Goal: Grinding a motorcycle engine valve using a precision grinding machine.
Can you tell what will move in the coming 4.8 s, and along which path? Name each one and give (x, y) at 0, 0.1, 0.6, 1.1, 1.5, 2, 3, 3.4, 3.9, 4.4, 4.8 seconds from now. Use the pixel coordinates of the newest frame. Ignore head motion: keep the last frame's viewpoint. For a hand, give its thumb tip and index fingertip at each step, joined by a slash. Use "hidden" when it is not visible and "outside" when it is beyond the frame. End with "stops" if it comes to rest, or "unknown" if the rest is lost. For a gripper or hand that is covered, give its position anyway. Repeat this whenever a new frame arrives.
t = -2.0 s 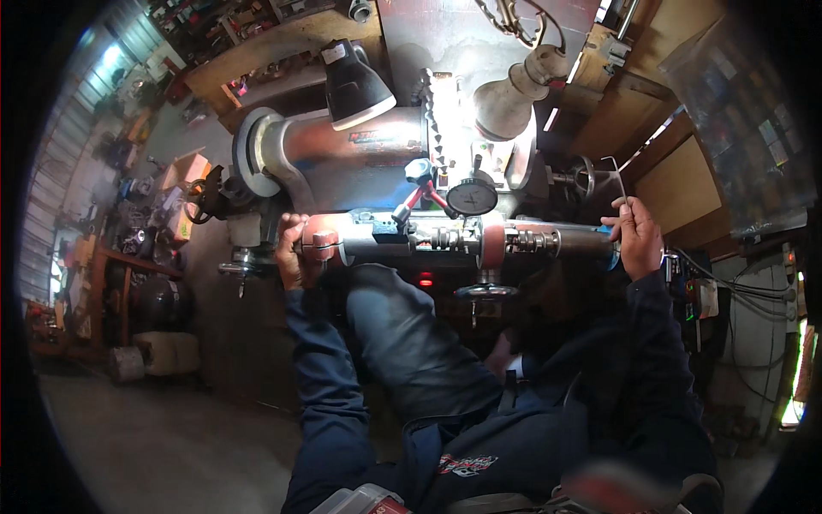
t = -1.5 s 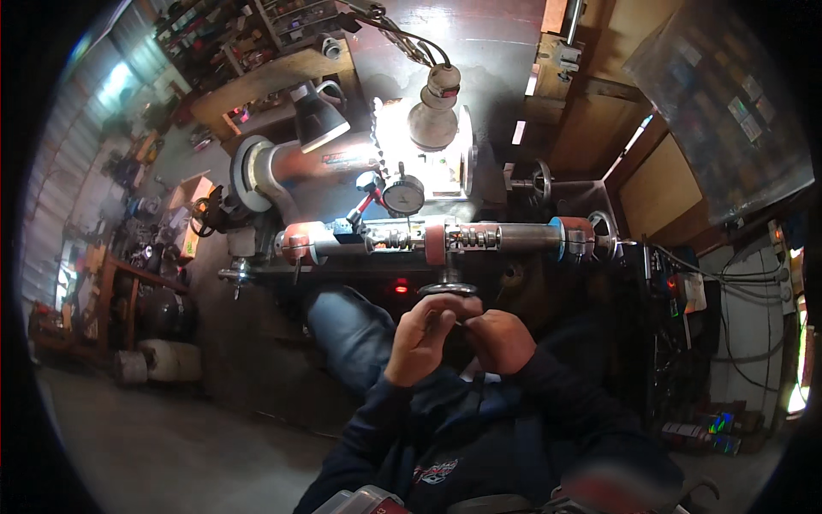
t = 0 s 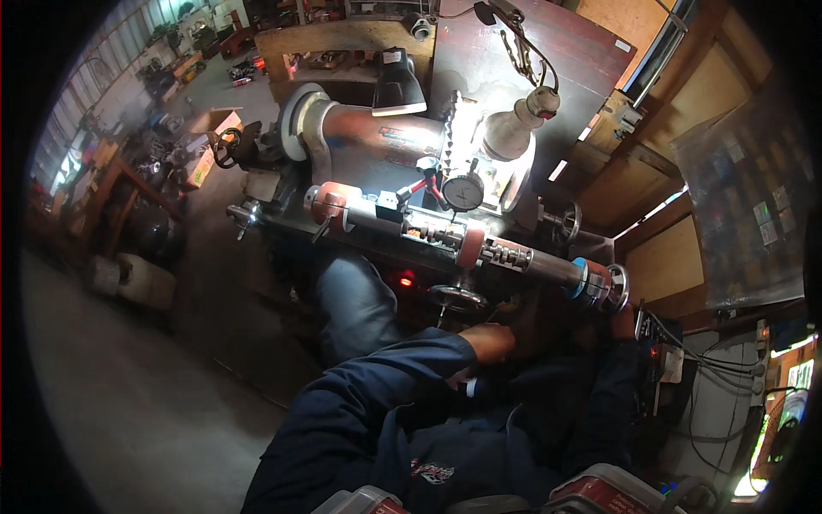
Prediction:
left hand: (500, 360)/(499, 353) (504, 359)/(503, 352) (492, 233)/(498, 229) (412, 202)/(420, 201) (427, 199)/(430, 202) (456, 227)/(471, 231) (445, 223)/(453, 209) (423, 213)/(424, 198) (411, 201)/(413, 192) (420, 200)/(423, 194) (427, 199)/(431, 200)
right hand: (609, 298)/(606, 297) (613, 306)/(612, 306) (639, 272)/(634, 272) (620, 272)/(620, 259) (621, 274)/(621, 261) (621, 273)/(621, 260) (624, 279)/(623, 265) (630, 281)/(628, 279) (604, 285)/(601, 284) (629, 288)/(621, 288) (622, 292)/(618, 290)

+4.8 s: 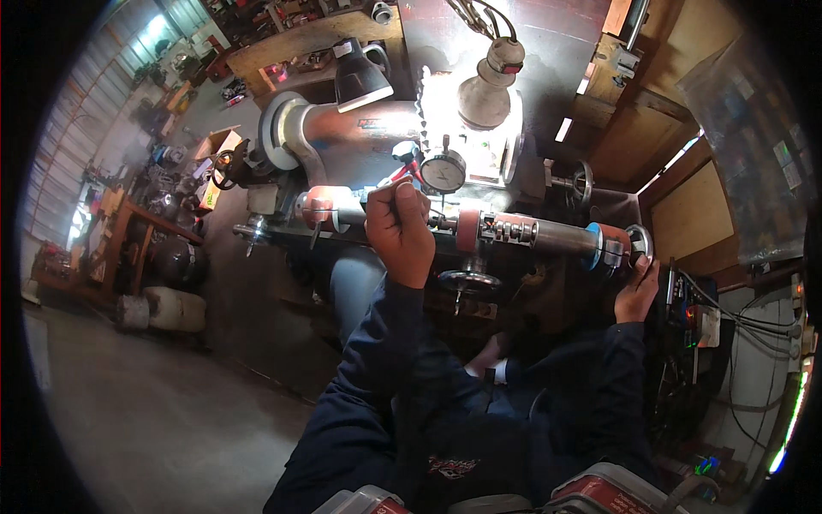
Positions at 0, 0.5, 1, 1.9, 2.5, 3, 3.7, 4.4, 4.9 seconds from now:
left hand: (405, 188)/(411, 187) (411, 193)/(414, 193) (436, 198)/(435, 199) (415, 231)/(444, 235) (438, 199)/(444, 206) (529, 314)/(530, 311) (505, 333)/(509, 326) (504, 329)/(506, 322) (503, 326)/(507, 320)
right hand: (646, 256)/(642, 253) (644, 256)/(640, 252) (644, 257)/(641, 254) (644, 261)/(640, 253) (629, 264)/(627, 257) (638, 281)/(638, 267) (653, 233)/(650, 230) (638, 272)/(635, 266) (654, 275)/(650, 269)

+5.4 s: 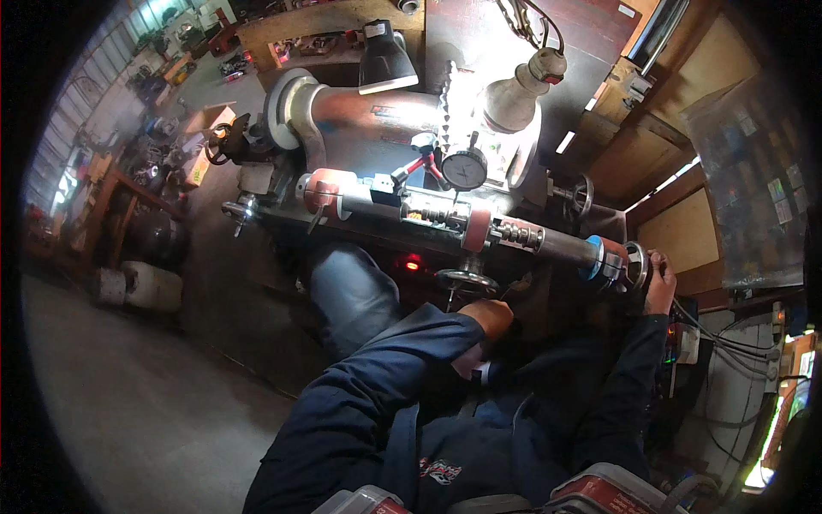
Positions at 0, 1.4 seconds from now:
left hand: (493, 331)/(496, 326) (446, 218)/(440, 215)
right hand: (656, 254)/(649, 254) (641, 268)/(646, 250)

